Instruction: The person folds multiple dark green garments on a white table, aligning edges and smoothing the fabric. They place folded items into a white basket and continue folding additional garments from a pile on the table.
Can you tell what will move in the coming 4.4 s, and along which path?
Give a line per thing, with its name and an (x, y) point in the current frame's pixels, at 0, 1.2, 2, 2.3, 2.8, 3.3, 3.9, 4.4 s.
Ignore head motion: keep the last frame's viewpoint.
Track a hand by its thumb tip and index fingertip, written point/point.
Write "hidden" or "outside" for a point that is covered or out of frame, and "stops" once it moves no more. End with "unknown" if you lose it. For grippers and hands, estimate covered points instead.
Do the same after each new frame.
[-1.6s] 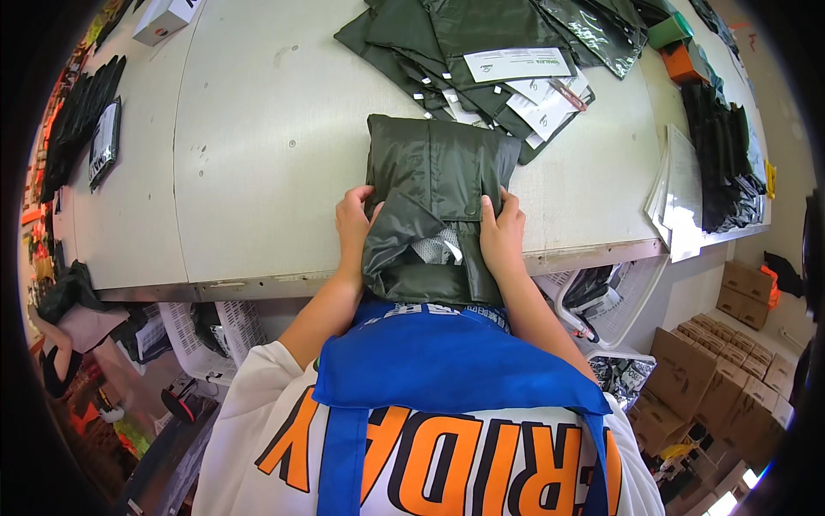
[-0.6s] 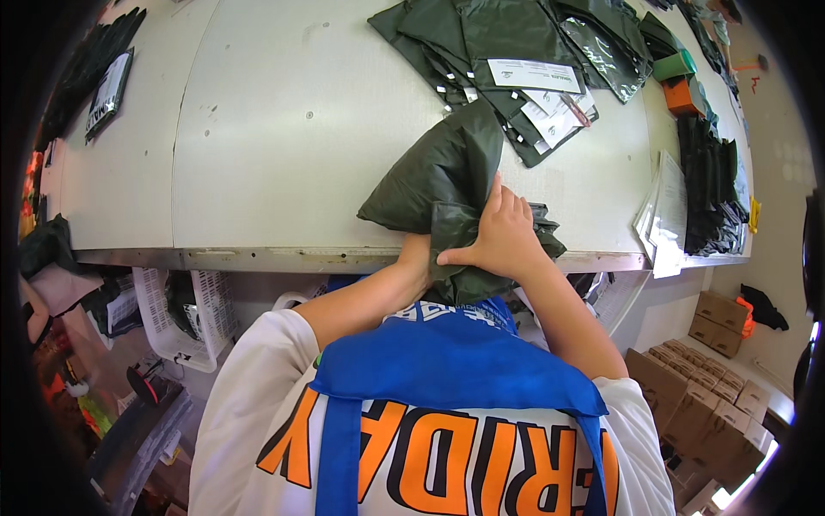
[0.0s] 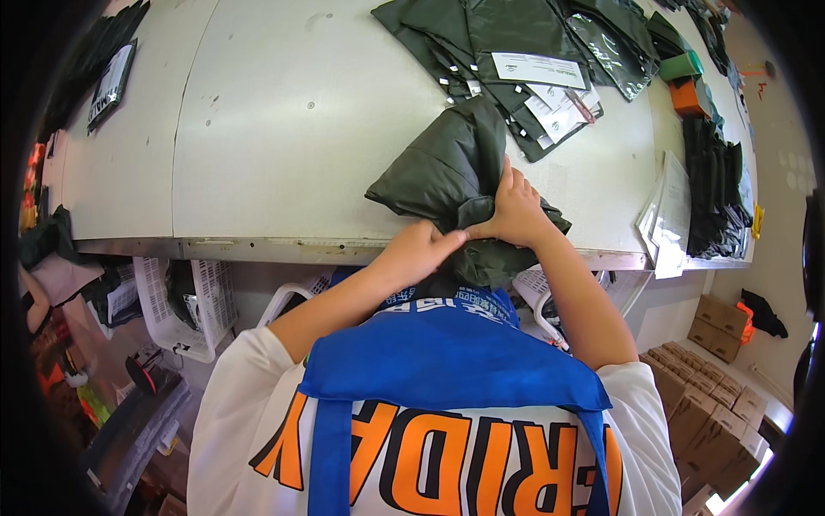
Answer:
folded dark green garment: (458, 187) (451, 201) (455, 212) (472, 213) (453, 266) (501, 251) (559, 233) (594, 204)
left hand: (463, 236)/(452, 248) (437, 248)/(430, 238) (462, 244)/(468, 245) (478, 245)/(481, 258) (429, 184)/(423, 167) (526, 138)/(542, 122) (613, 118)/(627, 91) (475, 55)/(458, 42)
right hand: (464, 237)/(513, 158) (478, 223)/(506, 146) (465, 272)/(502, 207) (480, 268)/(517, 203) (511, 289)/(502, 244) (541, 300)/(546, 260) (580, 286)/(587, 258) (602, 252)/(608, 235)

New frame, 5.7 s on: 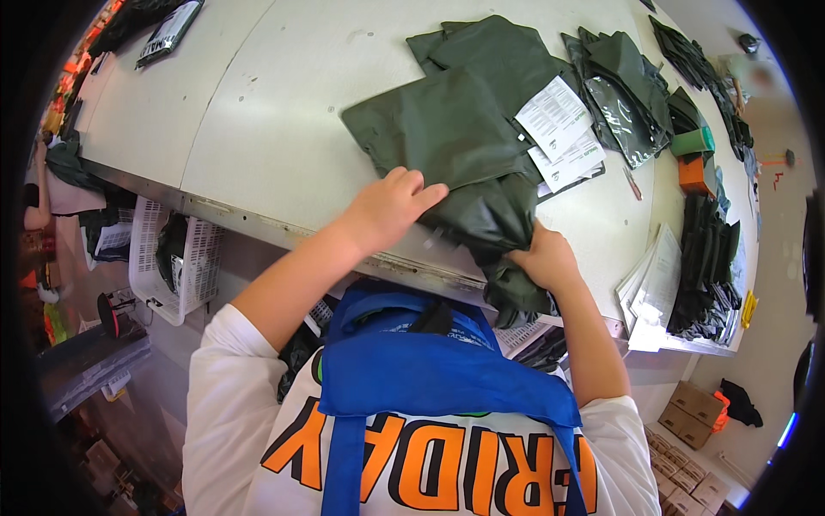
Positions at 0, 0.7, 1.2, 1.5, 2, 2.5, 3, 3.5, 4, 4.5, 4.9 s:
folded dark green garment: (500, 230) (469, 283) (485, 261) (497, 246) (454, 256) (455, 263) (459, 259) (439, 267) (439, 263) (441, 257) (428, 268)
dark green pouch with label: (436, 135) (410, 156) (503, 136) (520, 131) (472, 175) (461, 173) (457, 173) (453, 179) (451, 179) (447, 177) (444, 182)
left hand: (417, 212)/(437, 196) (512, 211)/(508, 204) (432, 197)/(419, 148) (446, 209)/(464, 171) (410, 227)/(427, 231) (433, 230)/(401, 187) (424, 271)/(430, 267) (405, 241)/(388, 206) (426, 272)/(404, 225) (422, 273)/(398, 217) (408, 240)/(400, 220)
right hand: (512, 257)/(528, 224) (480, 260)/(486, 229) (504, 215)/(512, 204) (526, 197)/(524, 195) (492, 207)/(503, 187) (467, 235)/(469, 232) (463, 220)/(464, 220) (444, 223)/(451, 196) (435, 206)/(446, 174) (426, 199)/(433, 169) (420, 191)/(430, 162)

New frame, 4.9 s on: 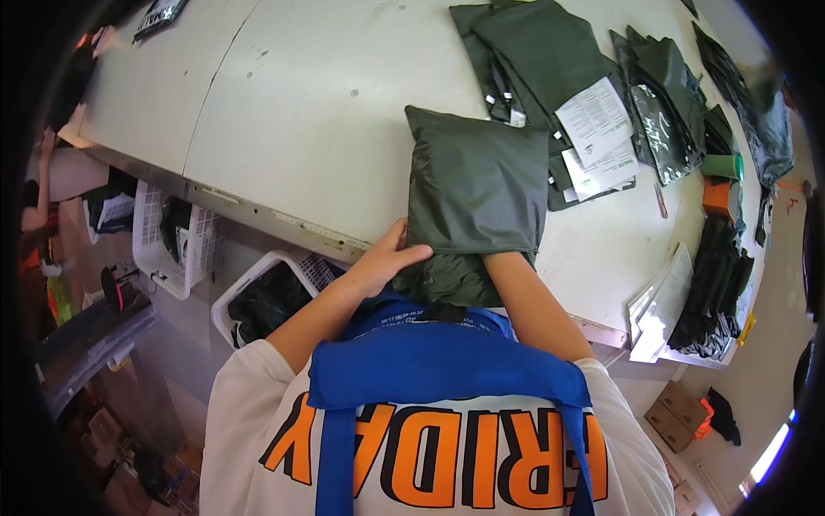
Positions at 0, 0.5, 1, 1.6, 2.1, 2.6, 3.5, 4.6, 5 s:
folded dark green garment: (451, 277) (438, 272) (459, 290) (447, 225) (456, 236) (466, 242) (484, 238) (473, 246) (489, 236)
dark green pouch with label: (474, 184) (460, 178) (457, 206) (516, 248) (502, 262) (511, 254) (517, 263) (521, 275) (529, 269)
left hand: (435, 253)/(424, 221) (422, 263)/(390, 208) (421, 282)/(394, 220) (453, 142)/(457, 129) (482, 171)/(487, 166) (494, 205)/(484, 175) (508, 204)/(485, 178) (480, 229)/(485, 224) (477, 217)/(478, 218)
right hand: (448, 192)/(461, 160) (446, 233)/(452, 201) (490, 256)/(505, 244) (492, 321)/(493, 307) (511, 197)/(518, 187) (517, 185)/(522, 163) (519, 203)/(530, 179) (507, 228)/(518, 199) (536, 216)/(534, 195)

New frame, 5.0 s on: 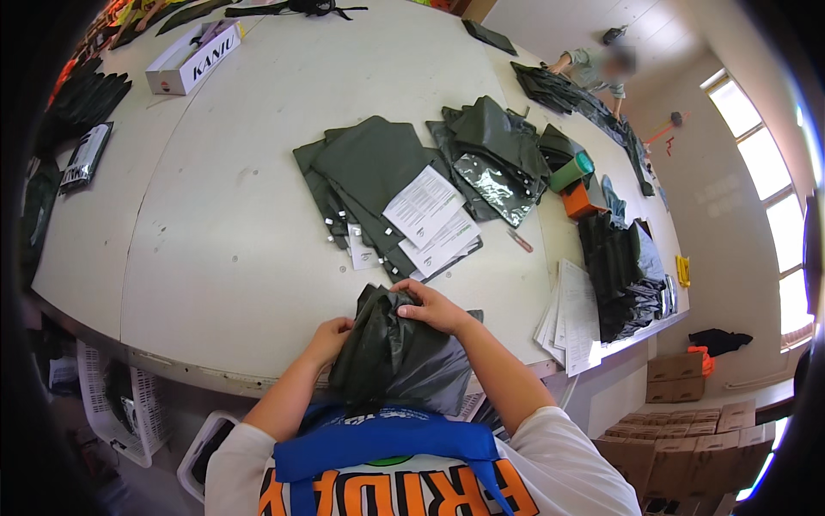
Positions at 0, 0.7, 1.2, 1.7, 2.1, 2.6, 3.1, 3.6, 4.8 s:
folded dark green garment: (371, 342) (364, 363) (363, 361) (340, 350) (354, 324) (359, 356) (347, 337) hidden hidden
dark green pouch with label: (415, 355) (408, 359) (400, 351) (382, 348) (393, 327) (382, 331) (377, 328) stops
left hand: (359, 331)/(361, 331) (349, 310)/(348, 305) (353, 312)/(350, 307) (312, 365)/(316, 355) (334, 348)/(334, 344) (341, 361)/(333, 361) (329, 354)/(321, 339) (331, 326)/(325, 321) (334, 324)/(328, 325)
right hand: (396, 311)/(392, 296) (376, 317)/(373, 309) (374, 301)/(392, 287) (363, 310)/(373, 286) (361, 360)/(349, 344) (370, 375)/(348, 349) (348, 356)/(353, 333) (342, 346)/(336, 333) (341, 366)/(331, 331)

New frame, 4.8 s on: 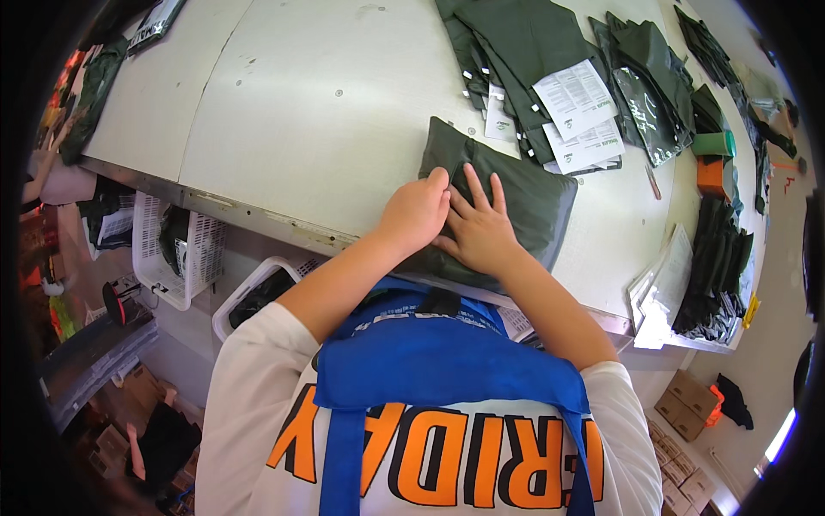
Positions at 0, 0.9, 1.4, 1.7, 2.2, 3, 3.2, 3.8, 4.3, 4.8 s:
dark green pouch with label: (496, 206) (493, 208) (496, 213) (494, 210) (489, 210) (462, 208) (460, 215) (451, 228) (457, 229) (556, 352)
left hand: (446, 192)/(438, 191) (466, 181)/(455, 186) (465, 179)/(457, 185) (464, 179)/(458, 184) (464, 176)/(456, 179) (420, 260)/(410, 256) (414, 267)/(403, 264) (403, 289)/(390, 285) (428, 199)/(424, 156) (510, 371)/(549, 322)
right hand: (436, 242)/(437, 199) (469, 214)/(464, 201) (429, 275)/(437, 273) (431, 268)/(440, 267) (443, 256)/(450, 250) (444, 192)/(453, 183) (442, 176)/(452, 166) (445, 150)/(454, 146) (454, 167)/(467, 159) (506, 358)/(583, 351)

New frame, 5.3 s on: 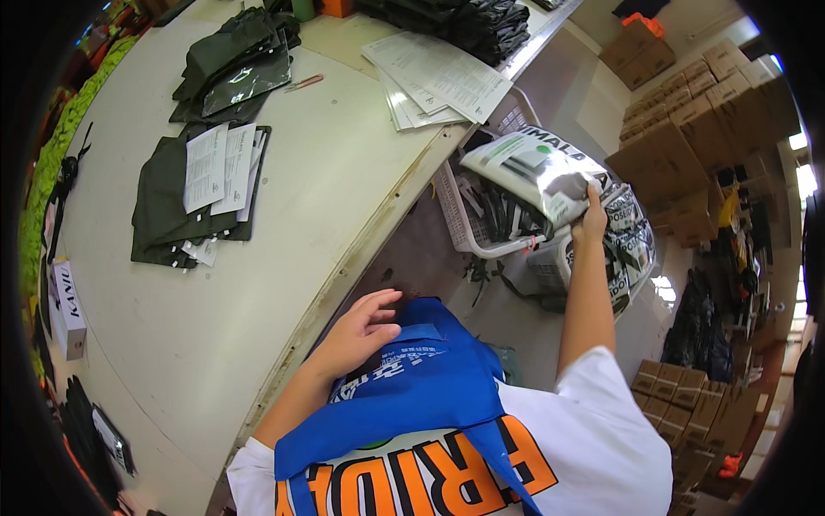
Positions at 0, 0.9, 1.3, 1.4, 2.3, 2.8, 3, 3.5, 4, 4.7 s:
loose dark green garment: hidden (485, 445) (485, 445) (485, 445) (475, 435) (458, 449) (486, 454) outside hidden (138, 254)
loose dark green garment: hidden (387, 454) (394, 466) (384, 469) (380, 471) (380, 471) (380, 471) hidden hidden hidden
left hand: (395, 330)/(397, 296) (435, 413)/(428, 434) (403, 461)/(409, 461) (392, 456)/(399, 456) (445, 459)/(466, 470) (428, 474)/(412, 467) (422, 461)/(399, 456) outside unknown
right hand: (584, 190)/(585, 194) (393, 294)/(388, 286) (382, 338)/(380, 330) (379, 350)/(378, 341) (327, 473)/(321, 478) (438, 483)/(426, 465) (462, 456)/(458, 453) unknown

